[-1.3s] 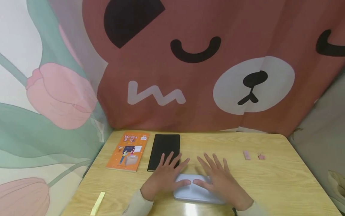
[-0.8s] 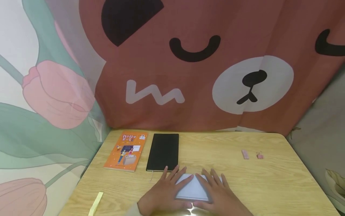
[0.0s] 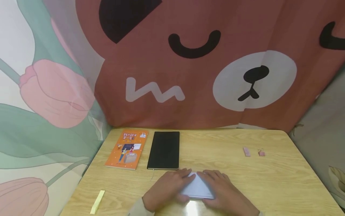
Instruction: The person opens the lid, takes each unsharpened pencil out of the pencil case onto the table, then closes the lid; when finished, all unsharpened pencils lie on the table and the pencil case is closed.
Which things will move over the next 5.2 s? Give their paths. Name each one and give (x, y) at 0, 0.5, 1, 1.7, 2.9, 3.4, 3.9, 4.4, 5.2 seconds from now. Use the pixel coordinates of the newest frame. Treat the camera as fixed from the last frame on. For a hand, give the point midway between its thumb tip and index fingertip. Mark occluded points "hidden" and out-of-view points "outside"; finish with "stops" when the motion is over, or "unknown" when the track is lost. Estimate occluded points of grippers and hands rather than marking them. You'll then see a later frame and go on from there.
pale blue pencil case: (197, 186) (198, 185) (198, 185) (201, 185) (201, 177) stops
black pencil: hidden hidden hidden hidden hidden (198, 183) (226, 177) (252, 184) (255, 185)
left hand: (193, 187) (194, 186) (195, 181) (183, 181) (181, 177) stops
right hand: (203, 186) (203, 185) (204, 184) (209, 172) (207, 181) (209, 182) (237, 180) (263, 188) (234, 175)

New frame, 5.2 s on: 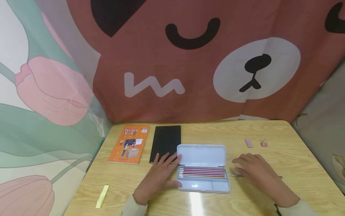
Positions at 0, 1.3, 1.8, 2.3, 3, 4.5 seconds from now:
red pencil: hidden (205, 172) (242, 167) (256, 171) stops
right hand: (236, 167) (216, 172) (251, 170) (266, 175) (249, 169) (224, 171)

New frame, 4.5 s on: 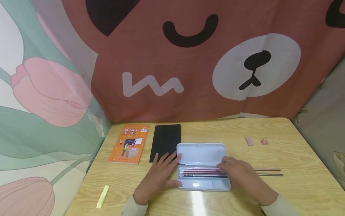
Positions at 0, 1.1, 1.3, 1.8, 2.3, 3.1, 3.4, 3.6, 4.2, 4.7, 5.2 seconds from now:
red pencil: (205, 170) (259, 180) stops
dark blue pencil: hidden hidden hidden hidden hidden (203, 175) (207, 173) (220, 169) (255, 164) stops
right hand: (224, 170) (272, 183) (272, 183) (254, 178) (215, 176) (209, 178) (215, 175) (229, 171) (263, 168) stops

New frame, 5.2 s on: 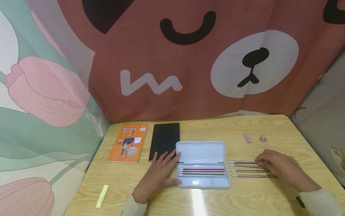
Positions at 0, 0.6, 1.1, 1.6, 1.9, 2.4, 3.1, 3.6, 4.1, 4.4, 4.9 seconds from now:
red pencil: hidden hidden hidden (204, 169) (204, 170) (243, 159) (253, 158) stops
right hand: (259, 166) (239, 162) (209, 171) (207, 172) (210, 171) (247, 163) (257, 161) (256, 161) (256, 160) (251, 158) (220, 169)

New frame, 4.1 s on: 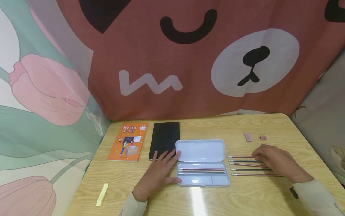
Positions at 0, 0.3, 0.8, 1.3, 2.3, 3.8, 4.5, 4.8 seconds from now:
red pencil: hidden hidden hidden (203, 167) (248, 165) (259, 181) stops
right hand: (256, 159) (250, 157) (220, 168) (215, 170) (265, 171) (274, 183) (234, 169) (214, 170)

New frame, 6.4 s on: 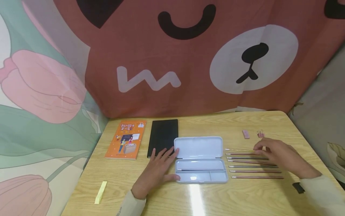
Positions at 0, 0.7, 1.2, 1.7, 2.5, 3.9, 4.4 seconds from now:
dark blue pencil: (200, 170) (200, 170) (200, 170) (200, 170) (201, 170) (230, 167) (257, 181)
right hand: (258, 153) (256, 153) (254, 153) (245, 152) (215, 171) (245, 171) (276, 185)

